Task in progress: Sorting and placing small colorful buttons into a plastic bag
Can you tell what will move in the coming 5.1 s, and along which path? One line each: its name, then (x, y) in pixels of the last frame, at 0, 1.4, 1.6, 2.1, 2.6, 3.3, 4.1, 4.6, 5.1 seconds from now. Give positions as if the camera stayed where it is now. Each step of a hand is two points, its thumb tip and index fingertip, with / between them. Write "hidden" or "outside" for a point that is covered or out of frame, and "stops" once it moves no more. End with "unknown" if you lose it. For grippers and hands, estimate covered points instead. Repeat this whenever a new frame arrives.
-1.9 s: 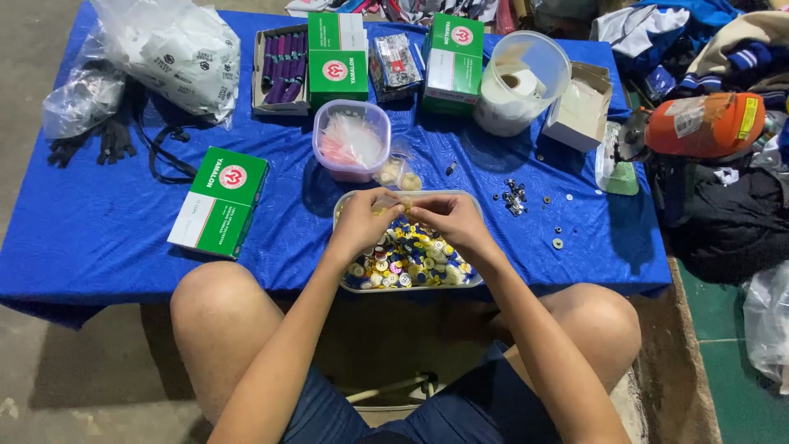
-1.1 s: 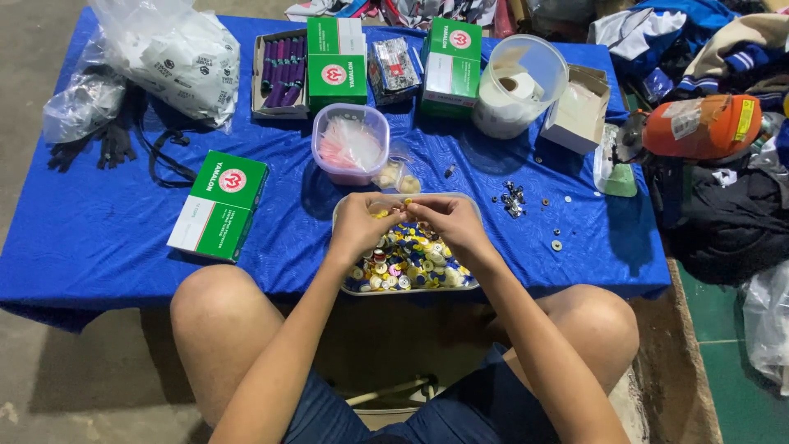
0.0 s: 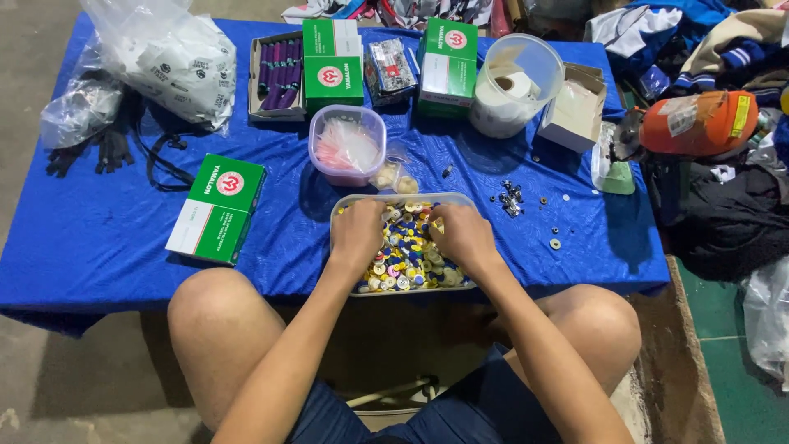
small clear plastic bag of yellow buttons: hidden (386, 215) (386, 209) (395, 216) (400, 223) (397, 218) (398, 252) (395, 246) (389, 215)
small bunch of yellow buttons: hidden (409, 208) (412, 206) (419, 205) (425, 204) hidden hidden hidden hidden
left hand: (376, 223)/(382, 216) (404, 215)/(405, 210) (411, 208)/(412, 201) (409, 230)/(409, 218) (425, 237)/(411, 229) (407, 229)/(411, 224) (396, 279)/(403, 255) (395, 259)/(400, 241) (407, 222)/(408, 210)
right hand: (432, 230)/(429, 220) (410, 217)/(410, 214) (413, 201)/(411, 201) (398, 215)/(391, 205) (437, 206)/(416, 179) (421, 203)/(396, 176) (422, 256)/(415, 250) (415, 251)/(413, 244) (409, 228)/(406, 217)

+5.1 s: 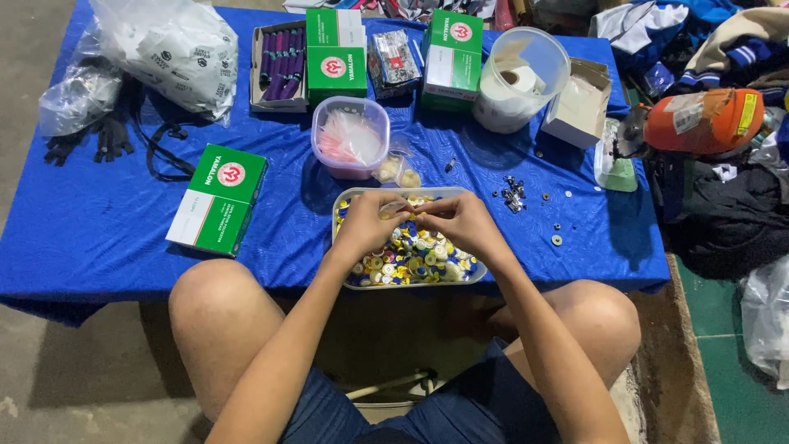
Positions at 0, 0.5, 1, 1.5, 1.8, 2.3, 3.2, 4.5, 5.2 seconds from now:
small clear plastic bag of yellow buttons: (392, 208) (394, 211) (400, 216) (402, 219) (403, 219) (412, 203) (378, 183) (388, 188) (410, 211)
left hand: (411, 215)/(412, 203) (412, 219)/(413, 211) (428, 227)/(423, 201) (425, 227)/(425, 213) (432, 230)/(430, 210) (424, 221)/(420, 186) (400, 173)/(381, 182) (412, 198)/(393, 190) (425, 226)/(415, 211)
right hand: (413, 221)/(410, 211) (422, 214)/(413, 199) (404, 213)/(407, 192) (410, 221)/(395, 205) (408, 218)/(402, 204) (430, 188)/(430, 174) (415, 224)/(399, 209) (419, 201)/(420, 191) (426, 194)/(419, 189)

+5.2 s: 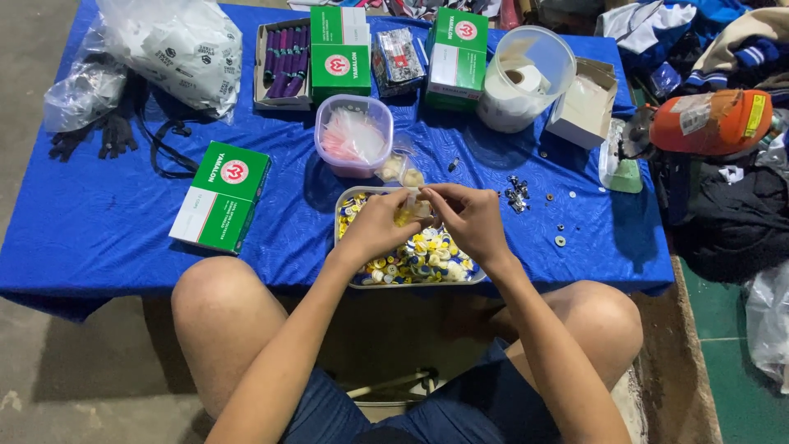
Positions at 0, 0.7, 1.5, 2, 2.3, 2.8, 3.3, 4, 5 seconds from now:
small clear plastic bag of yellow buttons: (412, 210) (380, 180) (375, 191) (376, 193) (379, 199) (397, 190) (394, 194) (391, 184) (386, 185)
left hand: (427, 225)/(417, 210) (406, 170)/(391, 163) (391, 194)/(373, 183) (391, 199)/(374, 188) (396, 205)/(376, 195) (413, 199)/(410, 184) (410, 204)/(411, 180) (416, 196)/(402, 175) (404, 189)/(399, 171)
right hand: (428, 193)/(421, 188) (430, 228)/(425, 220) (395, 221)/(388, 217) (392, 223)/(395, 219) (393, 223)/(394, 218) (414, 205)/(414, 185) (418, 199)/(413, 189) (418, 188)/(420, 185) (420, 184)/(413, 179)

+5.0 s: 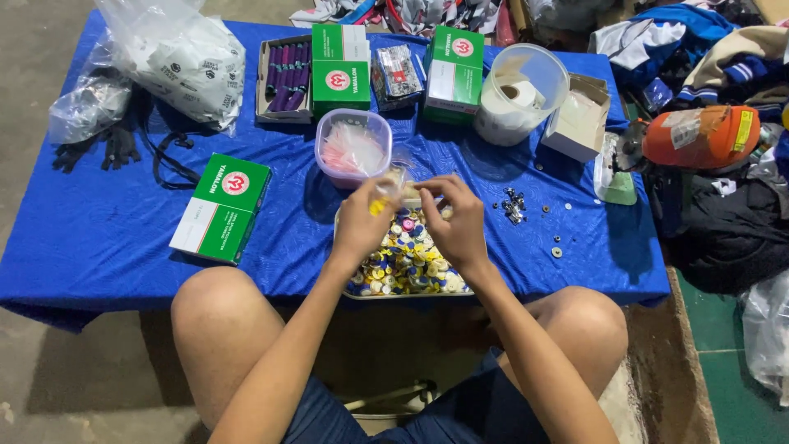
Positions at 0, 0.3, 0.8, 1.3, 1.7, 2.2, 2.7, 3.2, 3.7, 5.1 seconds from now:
small clear plastic bag of yellow buttons: (383, 197) (371, 203) (371, 213) (381, 225) (385, 238) (375, 213) (371, 215) (382, 217) (383, 212) (379, 196)
left hand: (401, 201)/(396, 184) (394, 201)/(379, 199) (361, 221)/(364, 210) (382, 229)/(383, 221) (388, 243)/(389, 232) (378, 220)/(385, 203) (370, 217)/(382, 205) (393, 223)/(396, 217) (401, 216)/(402, 210) (400, 199)/(393, 195)
right hand: (417, 196)/(410, 192) (401, 232)/(399, 231) (409, 230)/(406, 230) (408, 236)/(391, 233) (414, 246)/(401, 245) (401, 270)/(397, 268) (387, 254)/(380, 249) (405, 220)/(399, 209) (406, 212)/(405, 202) (399, 243)/(384, 241)

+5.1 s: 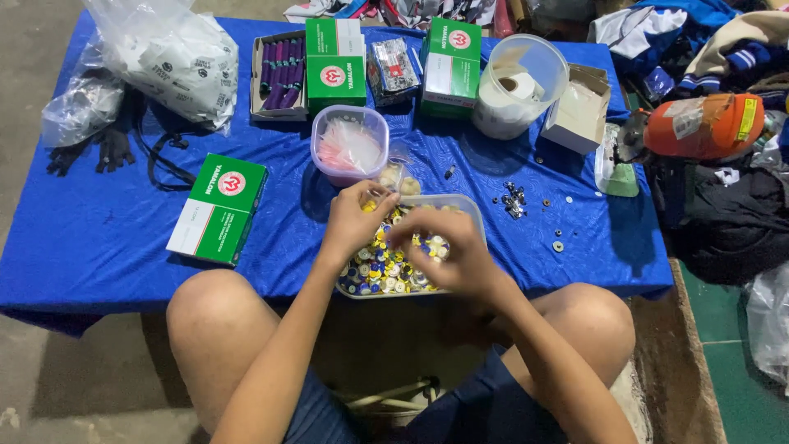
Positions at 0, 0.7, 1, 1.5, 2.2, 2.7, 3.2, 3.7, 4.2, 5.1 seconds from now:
small clear plastic bag of yellow buttons: (377, 195) (370, 197) (386, 226) (387, 236) (377, 210) (403, 241) (397, 236) (399, 235) (396, 235) (381, 212)
left hand: (398, 197)/(391, 193) (394, 193)/(383, 190) (394, 227)/(390, 225) (394, 247)/(392, 240) (398, 215)/(393, 203) (409, 246)/(410, 239) (396, 245)/(401, 233) (389, 235)/(399, 232) (383, 232)/(398, 233) (397, 212)/(402, 204)
right hand: (397, 243)/(381, 242) (415, 291)/(420, 279) (403, 264)/(403, 257) (400, 252)/(394, 249) (416, 219)/(411, 208) (424, 242)/(416, 242) (417, 244)/(412, 243) (416, 233)/(413, 234) (409, 244)/(403, 243) (403, 221)/(402, 211)

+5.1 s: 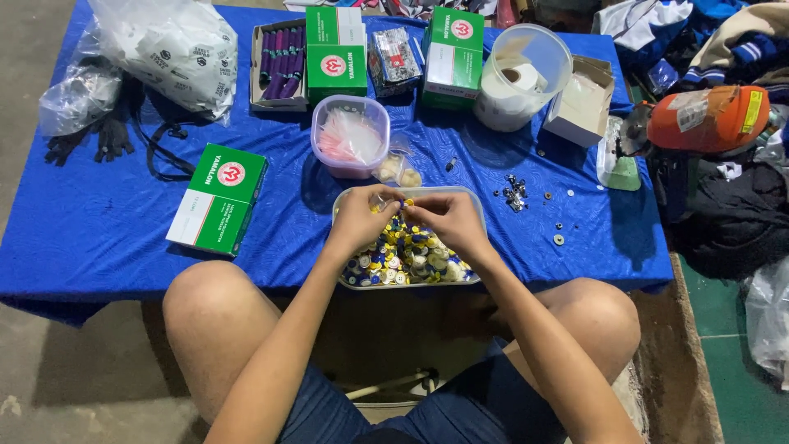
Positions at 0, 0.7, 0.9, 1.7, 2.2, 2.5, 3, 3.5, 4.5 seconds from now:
small clear plastic bag of yellow buttons: (381, 202) (379, 197) (380, 198) (381, 192) (395, 208) (399, 211) (402, 210) (401, 212) (359, 177)
left hand: (397, 202)/(402, 195) (401, 197)/(402, 188) (409, 207)/(406, 193) (403, 198)/(405, 188) (406, 220)/(410, 175) (420, 225)/(417, 184) (417, 216)/(419, 182) (417, 222)/(425, 177) (388, 163)/(373, 167)
right hand: (403, 211)/(402, 201) (409, 201)/(409, 192) (408, 200)/(409, 192) (416, 188)/(413, 193) (414, 187)/(414, 188) (409, 205)/(401, 197) (419, 204)/(407, 193) (404, 209)/(399, 206) (384, 253)/(378, 239)

